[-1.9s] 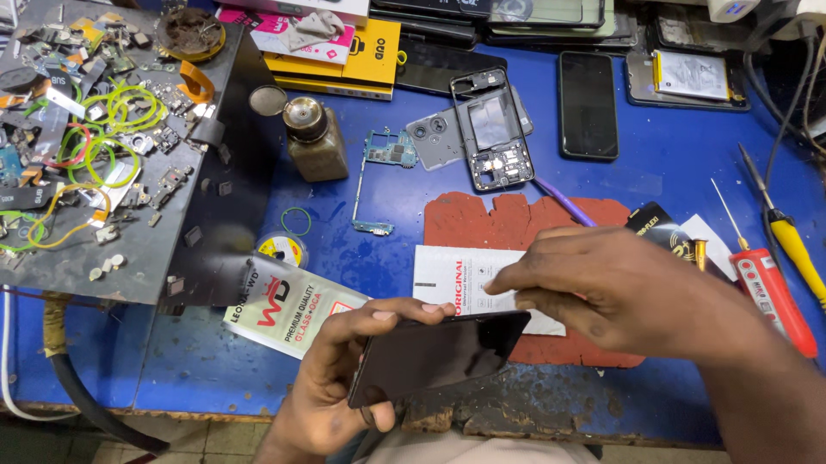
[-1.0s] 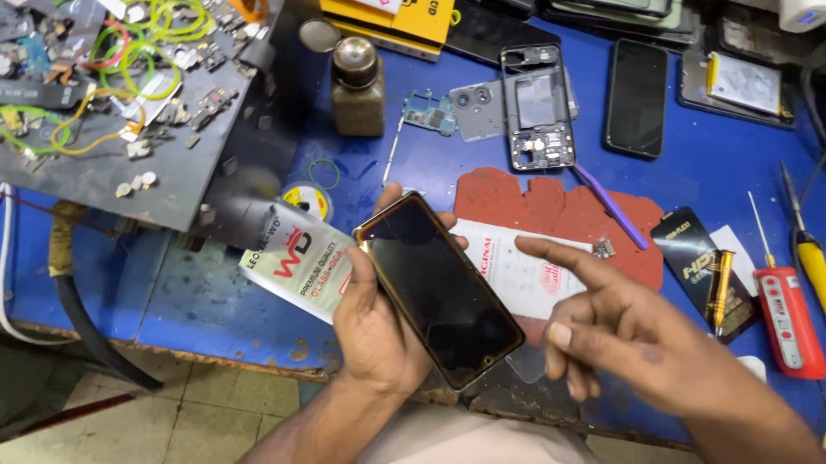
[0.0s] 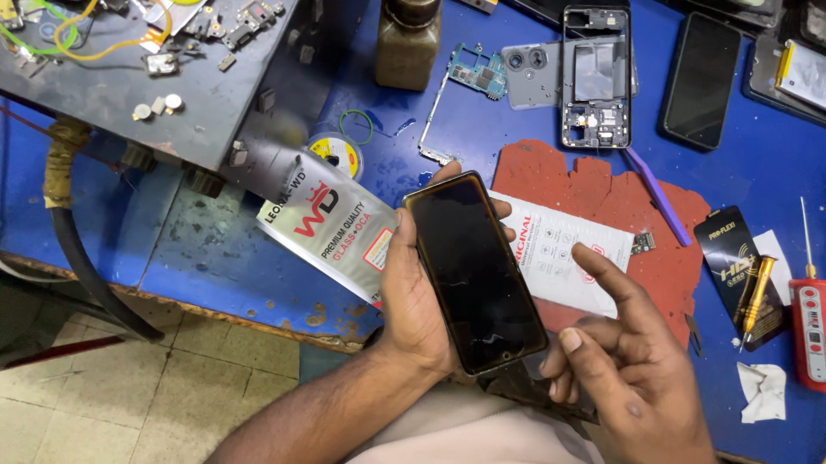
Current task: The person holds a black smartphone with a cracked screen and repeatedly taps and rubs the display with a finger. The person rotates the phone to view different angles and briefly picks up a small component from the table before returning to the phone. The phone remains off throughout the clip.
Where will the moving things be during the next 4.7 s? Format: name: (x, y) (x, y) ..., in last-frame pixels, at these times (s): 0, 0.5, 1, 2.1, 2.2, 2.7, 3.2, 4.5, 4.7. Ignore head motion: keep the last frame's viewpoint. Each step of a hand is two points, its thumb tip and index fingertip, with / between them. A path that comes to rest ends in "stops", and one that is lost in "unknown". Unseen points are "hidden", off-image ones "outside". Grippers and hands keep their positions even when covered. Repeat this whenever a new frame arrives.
black smartphone with cracked screen: (476, 273) (472, 273) (468, 271) (470, 269) (469, 266) (478, 272) (480, 273) (495, 277) (470, 259)
clear plastic film: (555, 333) (552, 328) (556, 336) (560, 339) (552, 340) (561, 351) (558, 351) (560, 333) (560, 308)
left hand: (397, 207)/(455, 166) (393, 209)/(451, 167) (387, 209)/(445, 165) (391, 212)/(450, 162) (391, 214)/(451, 161) (404, 217)/(472, 171) (410, 217)/(480, 174) (432, 221)/(495, 173) (398, 210)/(461, 163)
right hand: (570, 342)/(584, 263) (560, 365)/(589, 270) (554, 372)/(596, 277) (557, 352)/(553, 292) (552, 357)/(537, 340) (543, 372)/(540, 391) (535, 369)/(532, 382) (561, 351)/(544, 276) (569, 322)/(553, 280)

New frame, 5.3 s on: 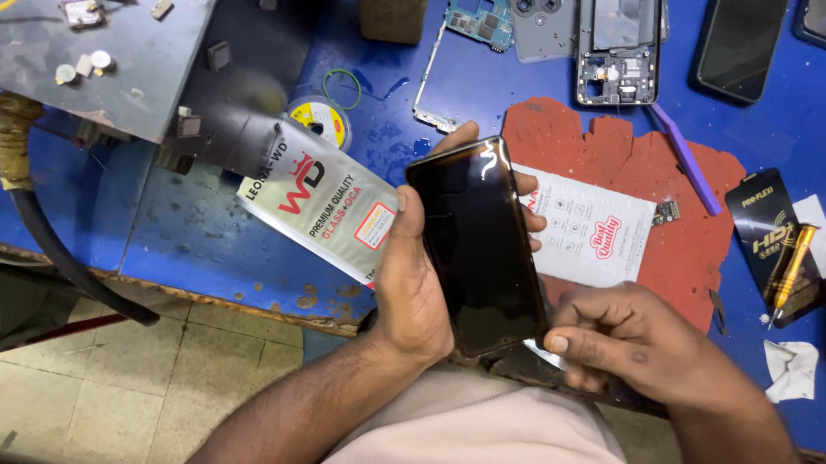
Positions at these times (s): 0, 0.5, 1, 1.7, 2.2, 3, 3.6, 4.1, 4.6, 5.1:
black smartphone with cracked screen: (476, 246) (476, 243) (473, 240) (487, 250) (463, 232) (478, 244) stops
clear plastic film: (565, 322) (565, 323) (565, 322) (553, 354) (555, 337) (567, 325) (576, 322) (570, 326) (568, 334) (571, 321)
left hand: (396, 186)/(475, 132) (397, 191)/(468, 138) (392, 190)/(465, 139) (414, 184)/(489, 142) (369, 190)/(436, 134) (398, 196)/(469, 144) (406, 191)/(479, 143) (405, 193)/(486, 146) (407, 194)/(481, 146) (401, 196)/(472, 144)
right hand: (552, 335)/(562, 364) (543, 344)/(536, 361) (534, 346)/(535, 368) (575, 397)/(627, 393) (551, 344)/(533, 346) (546, 357)/(540, 361) (563, 344)/(557, 333) (554, 356)/(555, 365) (548, 365)/(545, 368) (547, 356)/(549, 366)

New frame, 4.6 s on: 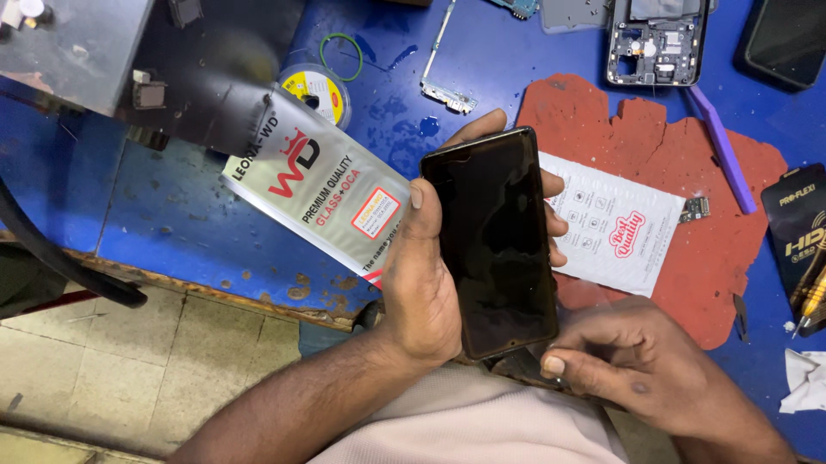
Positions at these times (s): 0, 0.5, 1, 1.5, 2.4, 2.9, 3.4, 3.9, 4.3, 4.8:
clear plastic film: (578, 335) (583, 322) (579, 321) (579, 318) (583, 326) (580, 330) (580, 330) (579, 331) (578, 339) (577, 344)
left hand: (409, 182)/(498, 127) (402, 185)/(487, 124) (395, 189)/(477, 126) (397, 178)/(476, 122) (426, 179)/(513, 126) (424, 179)/(510, 127) (424, 178)/(509, 130) (419, 183)/(507, 127) (418, 177)/(502, 130) (418, 178)/(500, 131)
right hand: (554, 367)/(551, 370) (554, 357)/(555, 368) (551, 349)/(546, 354) (575, 344)/(560, 311) (566, 355)/(553, 274) (564, 363)/(552, 280) (562, 363)/(552, 283) (555, 362)/(551, 280) (559, 370)/(552, 289) (555, 375)/(543, 291)

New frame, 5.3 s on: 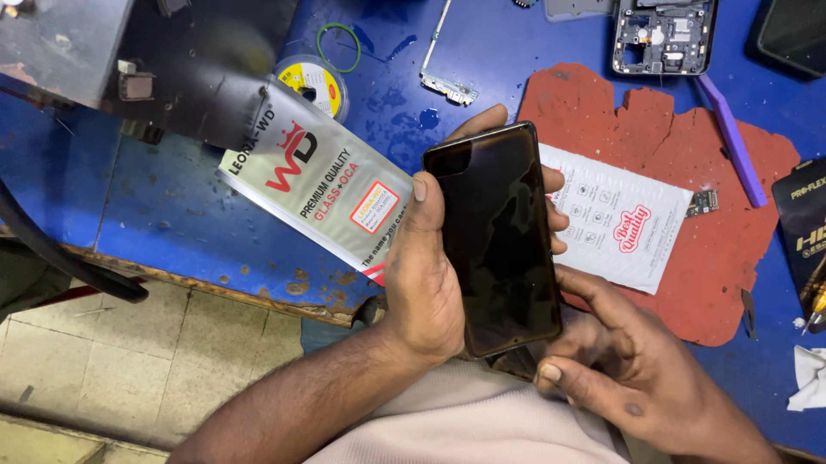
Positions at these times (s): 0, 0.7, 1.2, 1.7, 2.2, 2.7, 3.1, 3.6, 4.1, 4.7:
black smartphone with cracked screen: (493, 240) (493, 241) (492, 240) (493, 241) (492, 242) (494, 241) (488, 237) (479, 222) (500, 239) (500, 239)
clear plastic film: (578, 338) (583, 318) (581, 336) (582, 333) (582, 329) (584, 327) (603, 312) (613, 316) (612, 344) (625, 346)
left hand: (410, 173)/(497, 124) (408, 174)/(497, 124) (408, 172)/(500, 124) (409, 176)/(497, 124) (407, 176)/(499, 124) (410, 173)/(497, 124) (403, 170)/(485, 117) (370, 157)/(454, 98) (403, 174)/(490, 112) (410, 174)/(496, 120)
right hand: (553, 371)/(545, 280) (560, 346)/(560, 267) (560, 361)/(554, 271) (553, 360)/(556, 265) (553, 360)/(556, 256) (555, 357)/(556, 259) (601, 331)/(583, 295) (681, 394)/(596, 303) (571, 346)/(554, 367) (569, 350)/(559, 365)

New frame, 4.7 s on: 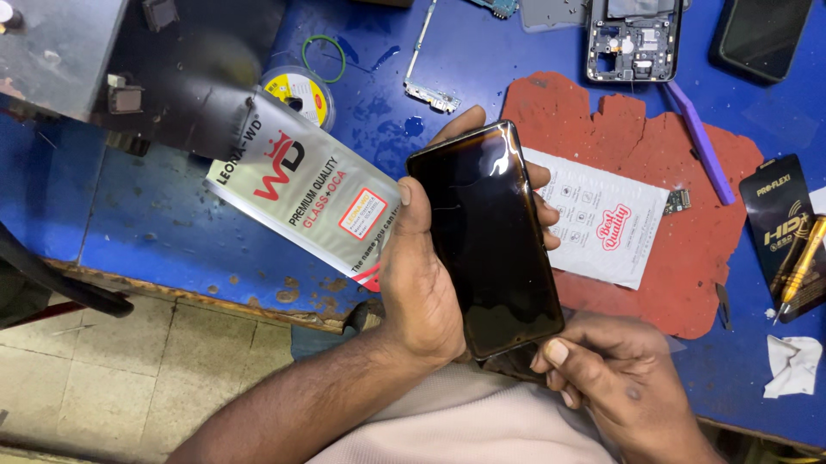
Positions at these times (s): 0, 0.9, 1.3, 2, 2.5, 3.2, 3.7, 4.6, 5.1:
black smartphone with cracked screen: (485, 240) (473, 237) (477, 237) (529, 257) (740, 412) outside outside hidden hidden
clear plastic film: (609, 340) (591, 343) (593, 343) (608, 177) stops
left hand: (396, 179)/(478, 126) (386, 180)/(465, 125) (386, 181)/(465, 123) (439, 161)/(517, 88) (786, 311)/(806, 246) outside outside outside unknown
right hand: (556, 347)/(547, 362) (549, 348)/(540, 360) (557, 353)/(547, 363) (765, 263)/outside outside outside outside outside (822, 232)/(820, 223)

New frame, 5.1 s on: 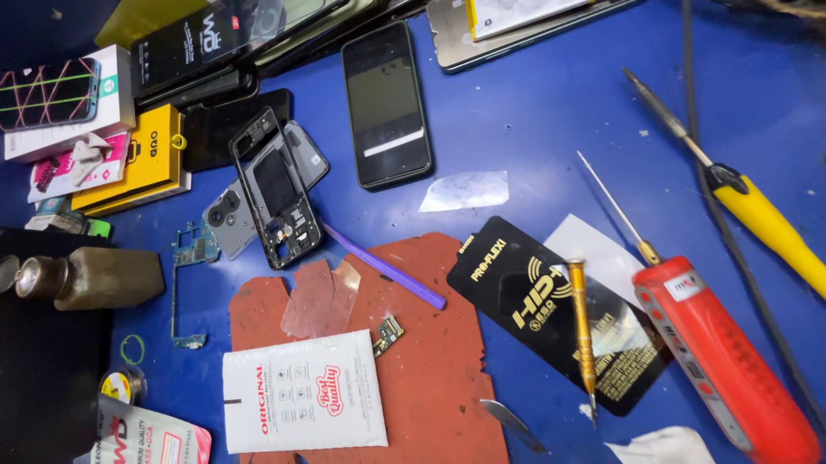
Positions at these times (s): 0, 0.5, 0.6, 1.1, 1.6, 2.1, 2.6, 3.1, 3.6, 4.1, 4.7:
white packet labelled ORIGINAL: (305, 392) (305, 392) (305, 392) (305, 392) (305, 392) (305, 392) (45, 425) (47, 426) (65, 418) (60, 429) outside
blue L-shaped circuit board: (192, 249) (192, 249) (192, 249) (192, 249) (192, 249) (192, 249) (192, 249) outside outside outside outside
right hand: (541, 275)/(555, 250) (541, 286)/(552, 266) (546, 316)/(555, 296) outside outside outside outside outside outside outside outside

